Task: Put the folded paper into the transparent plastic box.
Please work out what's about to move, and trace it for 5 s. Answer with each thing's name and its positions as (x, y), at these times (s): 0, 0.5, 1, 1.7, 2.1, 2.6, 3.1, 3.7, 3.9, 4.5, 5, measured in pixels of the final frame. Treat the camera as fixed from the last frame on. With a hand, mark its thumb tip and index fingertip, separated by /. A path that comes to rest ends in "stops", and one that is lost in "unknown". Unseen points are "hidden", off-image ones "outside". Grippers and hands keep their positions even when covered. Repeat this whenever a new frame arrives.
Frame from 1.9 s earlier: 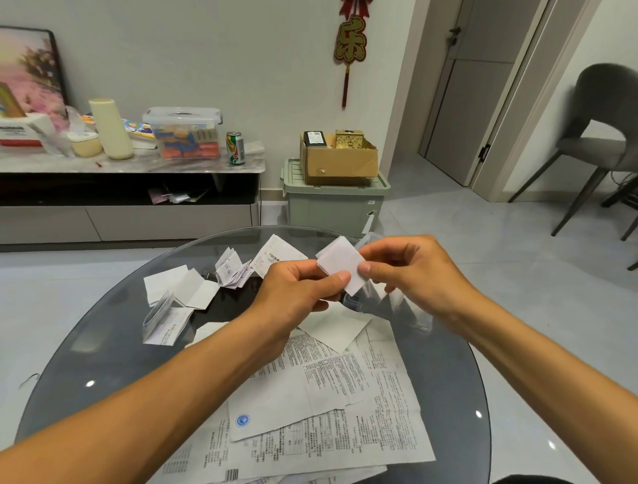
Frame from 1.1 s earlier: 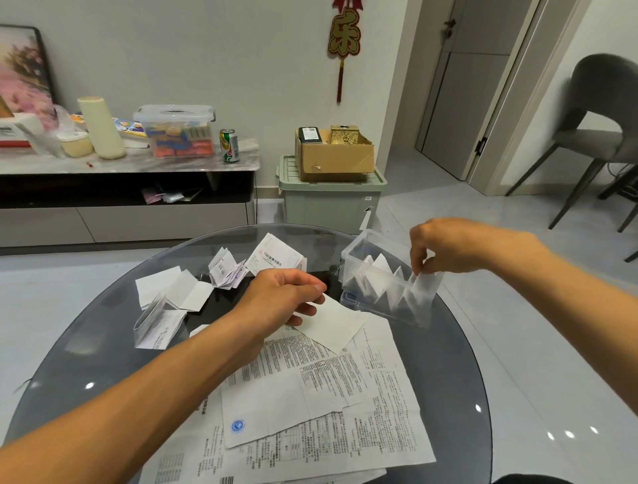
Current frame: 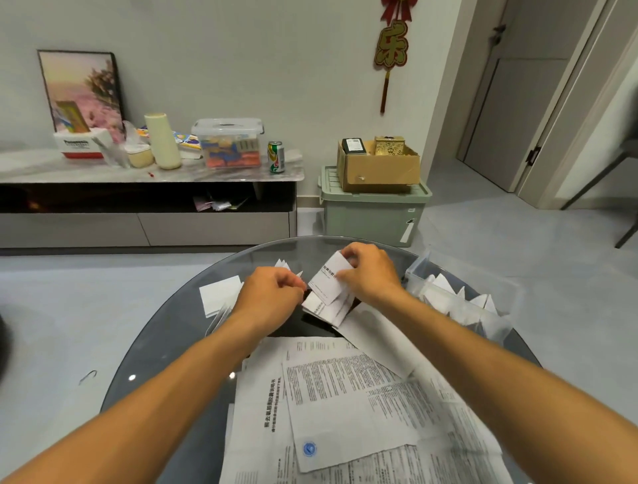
folded leaflet with bold black title: (330, 277) (355, 281) (363, 279) (381, 367) stops
folded white leaflet with red line: (327, 308) (327, 308) (337, 308) (345, 309) (342, 312) (395, 290) (438, 269) (522, 294) (510, 303) hidden hidden
left hand: (298, 292)/(308, 289) (351, 292)/(358, 289) (359, 295)/(371, 299) (333, 322)/(325, 325) (325, 328)/(324, 339) (368, 268)/(371, 274) (404, 280)/(396, 278) (400, 302)/(408, 301) (397, 302)/(407, 301) (400, 308)/(408, 311) (394, 309)/(401, 312)
right hand: (347, 273)/(339, 263) (365, 277)/(368, 264) (380, 289)/(376, 279) (383, 327)/(373, 311) (359, 284)/(351, 297) (401, 290)/(394, 289) (427, 267)/(424, 256) (510, 278)/(503, 281) (496, 289)/(485, 294) (486, 310)/(474, 309) (457, 295)/(457, 291)

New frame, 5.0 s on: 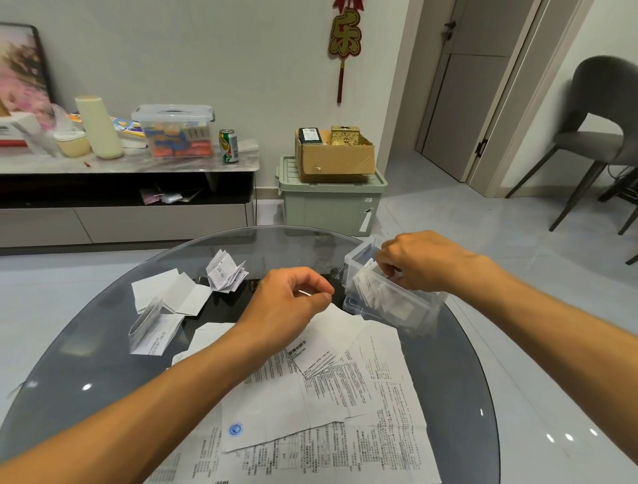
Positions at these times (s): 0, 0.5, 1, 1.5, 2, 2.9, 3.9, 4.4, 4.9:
folded leaflet with bold black title: (311, 353) (311, 353) (303, 353) (311, 298) (348, 296) (421, 274) (425, 295) hidden hidden
left hand: (327, 294)/(333, 295) (319, 296)/(324, 296) (235, 307)/(244, 309) (301, 306)/(296, 291) (329, 297)/(328, 289) (330, 297)/(334, 289) (314, 296)/(322, 292) (267, 303)/(277, 301) (186, 312)/(159, 290)
right hand: (393, 278)/(392, 273) (415, 267)/(403, 275) (290, 356)/(307, 326) (295, 322)/(303, 301) (364, 286)/(360, 277) (435, 261)/(425, 264) (434, 275)/(418, 280) (324, 343)/(322, 318) (292, 350)/(296, 318)

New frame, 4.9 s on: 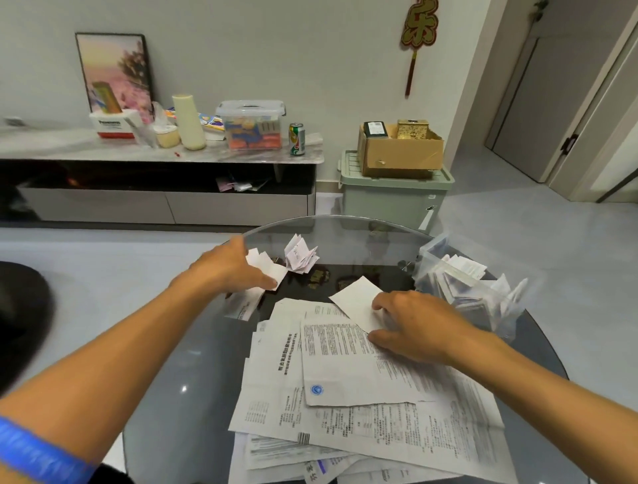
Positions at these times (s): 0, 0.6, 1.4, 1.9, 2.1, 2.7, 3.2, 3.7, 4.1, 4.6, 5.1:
thick folded printed leaflet: (242, 301) (308, 261) (538, 237) (541, 231) (548, 241) (543, 279) hidden hidden hidden hidden hidden
small pinkish folded leaflet with stripe: (297, 251) (297, 251) (297, 251) (297, 251) (297, 251) (297, 251) (297, 251) (297, 251) (299, 251) (302, 251) (350, 248)
small pale folded paper: (308, 262) (308, 262) (308, 262) (308, 262) (308, 262) (308, 262) (308, 262) (308, 262) (311, 263) (315, 264) (319, 276)
left hand: (270, 285)/(247, 264) (316, 250)/(315, 249) (502, 270)/(500, 271) (495, 286)/(495, 285) (494, 281)/(496, 289) (492, 292)/(499, 289) (480, 277)/(489, 282) (457, 240)/(476, 244) (314, 246)/(316, 239) (290, 256)/(295, 247) (344, 244)/(353, 254)
right hand: (365, 331)/(367, 302) (332, 260)/(336, 269) (535, 233)/(534, 228) (544, 238)/(550, 229) (548, 229)/(540, 227) (535, 260)/(513, 269) (527, 278)/(494, 273) (498, 273)/(479, 278) (397, 306)/(378, 317) (375, 313)/(360, 324) (368, 260)/(374, 266)

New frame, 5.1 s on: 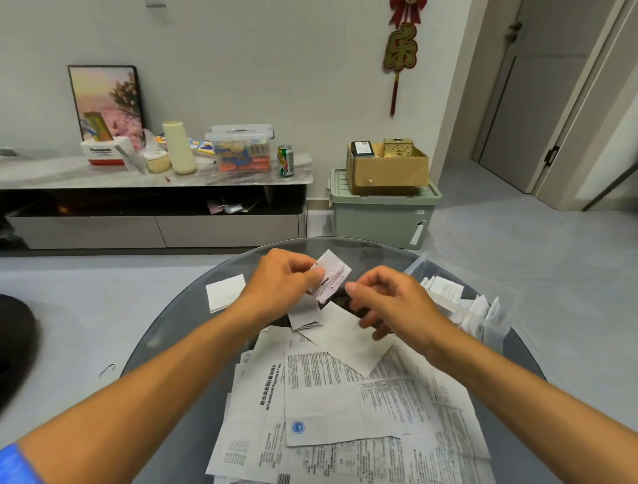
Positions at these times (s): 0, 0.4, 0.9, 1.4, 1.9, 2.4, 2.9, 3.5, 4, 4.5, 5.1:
small pinkish folded leaflet with stripe: (330, 275) (378, 273) (421, 279) (515, 246) (513, 268) (494, 310) hidden hidden hidden hidden hidden
small pale folded paper: (305, 313) (305, 313) (305, 313) (305, 313) (305, 313) (305, 313) (305, 313) (304, 311) (365, 280) (401, 267) (490, 294)
left hand: (324, 271)/(333, 281) (375, 271)/(385, 282) (415, 286)/(412, 284) (493, 302)/(488, 300) (481, 316)/(487, 315) (477, 309)/(484, 307) (413, 279)/(425, 281) (295, 307)/(303, 305) (360, 275)/(364, 280) (388, 284)/(391, 270) (478, 287)/(487, 290)
right hand: (346, 289)/(353, 294) (375, 267)/(376, 270) (417, 256)/(400, 270) (518, 249)/(524, 246) (522, 267)/(519, 266) (500, 299)/(482, 302) (473, 285)/(449, 294) (381, 325)/(363, 338) (373, 275)/(374, 281) (424, 273)/(411, 264) (499, 281)/(487, 282)

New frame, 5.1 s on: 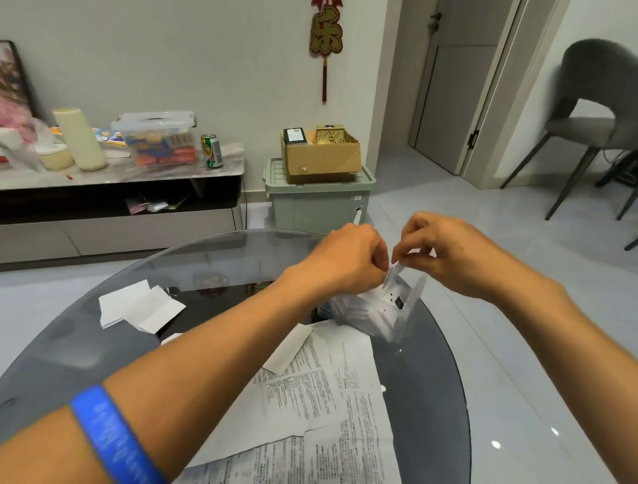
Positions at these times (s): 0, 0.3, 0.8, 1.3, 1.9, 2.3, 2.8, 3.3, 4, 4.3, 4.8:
small pale folded paper: (392, 275) (400, 281) (411, 281) (402, 299) hidden hidden hidden hidden hidden hidden hidden
transparent plastic box: (374, 301) (374, 301) (374, 301) (374, 301) (374, 301) (374, 301) (249, 309) (216, 341) (239, 340) stops
left hand: (381, 269)/(391, 271) (388, 285)/(388, 287) (397, 300)/(393, 299) (382, 287)/(394, 293) (346, 253)/(349, 248) (324, 266)/(324, 248) (222, 258)/(219, 249) (219, 307)/(215, 293) (221, 309)/(230, 286) stops
right hand: (400, 262)/(390, 263) (409, 261)/(399, 267) (416, 267)/(409, 272) (406, 288)/(394, 297) (391, 274)/(373, 279) (394, 263)/(392, 256) (310, 288)/(310, 281) (238, 309)/(235, 312) (243, 329)/(227, 335) (245, 348)/(230, 322) (240, 351)/(230, 327)

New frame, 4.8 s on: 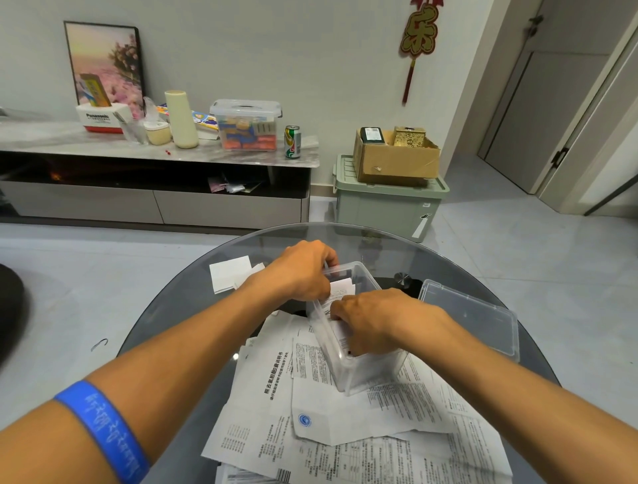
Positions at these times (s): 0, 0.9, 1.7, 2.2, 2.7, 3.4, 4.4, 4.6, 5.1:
transparent plastic box: (355, 329) (360, 332) (366, 338) (369, 336) (372, 335) (378, 340) stops
left hand: (326, 296)/(337, 278) (335, 302)/(341, 281) (343, 299)/(347, 286) (336, 311)/(342, 284) (334, 307)/(344, 282) (335, 301)/(347, 287) (338, 304)/(344, 288) (333, 305)/(345, 286) (354, 317)/(351, 289)
right hand: (345, 339)/(331, 313) (346, 347)/(326, 306) (362, 295)/(347, 296) (368, 347)/(348, 327) (366, 357)/(341, 321) (368, 324)/(369, 307) (366, 282)/(351, 286) (368, 292)/(353, 302) (357, 299)/(348, 301)

